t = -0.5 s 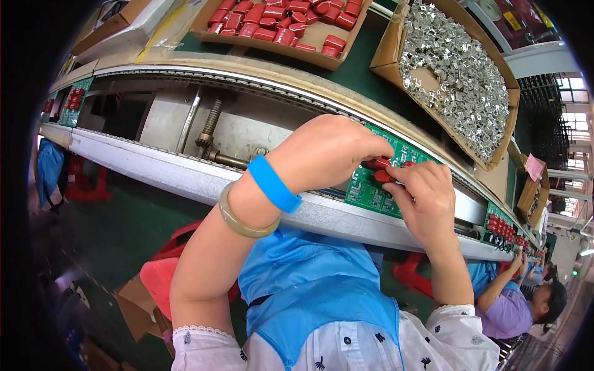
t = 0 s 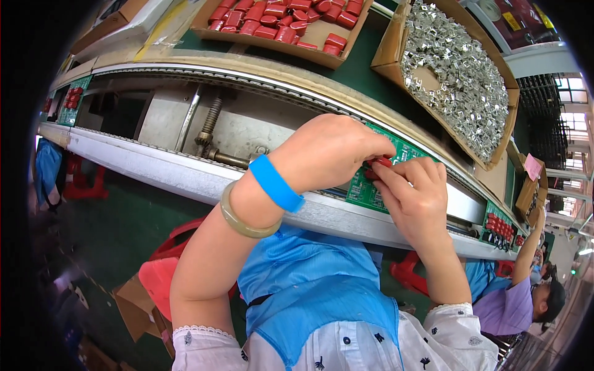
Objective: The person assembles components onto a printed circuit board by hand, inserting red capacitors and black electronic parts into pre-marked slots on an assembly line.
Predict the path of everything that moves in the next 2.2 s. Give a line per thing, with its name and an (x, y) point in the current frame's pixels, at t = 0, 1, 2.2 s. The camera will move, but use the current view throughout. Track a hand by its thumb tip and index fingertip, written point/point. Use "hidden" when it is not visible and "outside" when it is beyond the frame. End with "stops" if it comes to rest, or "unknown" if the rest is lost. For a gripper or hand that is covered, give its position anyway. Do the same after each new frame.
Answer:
left hand: (370, 157)/(388, 152) (409, 59)/(411, 55) (373, 138)/(374, 123)
right hand: (382, 184)/(381, 169) (411, 89)/(411, 85) (399, 179)/(400, 159)

